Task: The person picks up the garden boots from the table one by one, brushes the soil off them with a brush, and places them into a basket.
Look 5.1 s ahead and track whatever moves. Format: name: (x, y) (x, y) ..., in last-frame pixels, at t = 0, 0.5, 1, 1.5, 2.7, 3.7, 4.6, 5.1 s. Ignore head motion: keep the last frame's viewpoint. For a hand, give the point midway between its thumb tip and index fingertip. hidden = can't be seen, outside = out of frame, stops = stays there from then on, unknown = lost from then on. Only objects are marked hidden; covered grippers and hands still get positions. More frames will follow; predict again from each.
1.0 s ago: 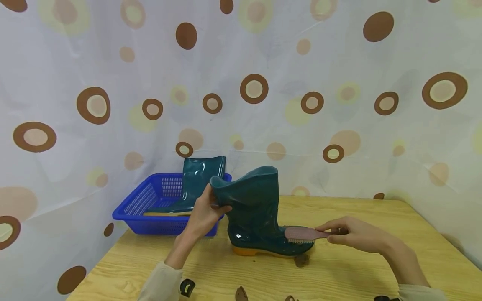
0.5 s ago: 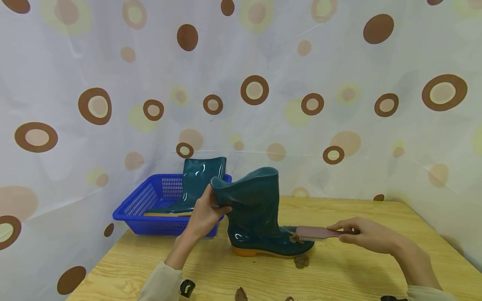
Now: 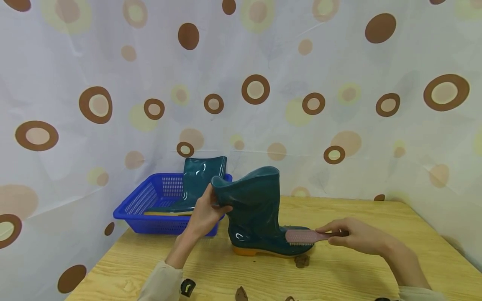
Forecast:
pink brush: (316, 237) (325, 237) (323, 224) (332, 232) (316, 234) (318, 223) (307, 224) (305, 225)
right hand: (324, 231) (332, 234) (333, 223) (337, 229) (324, 230) (318, 222) (308, 224) (309, 223)

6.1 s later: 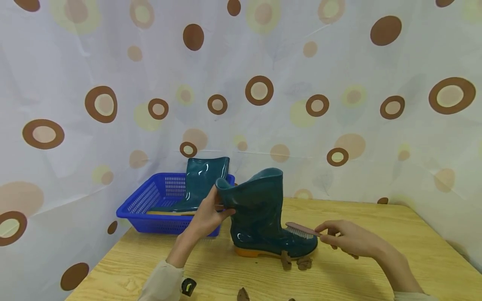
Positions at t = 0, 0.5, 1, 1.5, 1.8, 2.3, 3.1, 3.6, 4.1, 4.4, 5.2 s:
dark green rubber boot: (261, 220) (260, 220) (260, 218) (260, 218) (260, 218) (261, 218) (260, 219) (260, 219) (259, 215) (256, 214) (253, 210)
pink brush: (315, 233) (320, 243) (321, 244) (310, 230) (302, 223) (303, 223) (296, 224) (305, 240) (305, 239) (309, 232) (305, 236)
left hand: (239, 196) (239, 196) (237, 194) (235, 182) (236, 183) (249, 193) (276, 208) (263, 198) (259, 191) (251, 183) (248, 181)
right hand: (319, 232) (326, 247) (328, 249) (314, 235) (305, 225) (306, 225) (302, 225) (312, 237) (315, 236) (321, 230) (317, 232)

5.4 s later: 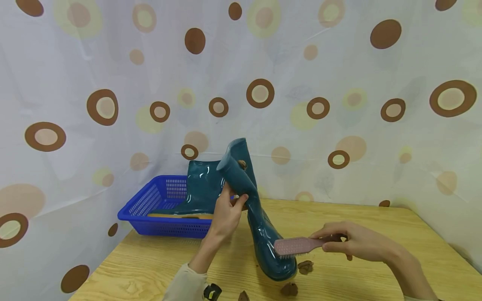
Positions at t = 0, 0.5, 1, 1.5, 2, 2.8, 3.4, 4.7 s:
dark green rubber boot: (255, 212) (253, 212) (259, 213) (261, 214) (268, 223) (260, 233) (263, 225) (260, 225)
pink brush: (309, 244) (289, 247) (276, 240) (281, 239) (262, 260) (290, 225) (306, 200) (303, 204)
left hand: (249, 183) (250, 184) (254, 187) (255, 187) (260, 192) (255, 195) (256, 194) (252, 189)
right hand: (319, 238) (301, 242) (286, 241) (292, 238) (273, 256) (300, 224) (316, 203) (312, 206)

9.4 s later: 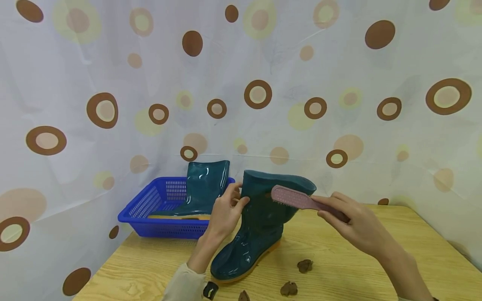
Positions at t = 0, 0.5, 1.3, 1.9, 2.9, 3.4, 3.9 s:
pink brush: (308, 202) (307, 203) (310, 201) (307, 210) (310, 208) (313, 211) (305, 209)

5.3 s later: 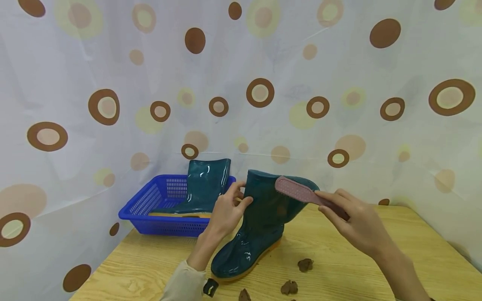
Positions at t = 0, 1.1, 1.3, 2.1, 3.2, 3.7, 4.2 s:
dark green rubber boot: (261, 223) (261, 223) (261, 223) (261, 223) (257, 214) (261, 215) (261, 206)
pink brush: (311, 196) (306, 199) (304, 211) (305, 202) (312, 207) (314, 206) (318, 203)
left hand: (255, 190) (254, 189) (255, 189) (255, 216) (253, 203) (255, 203) (252, 198)
right hand: (319, 202) (315, 206) (313, 210) (313, 205) (319, 209) (321, 208) (324, 206)

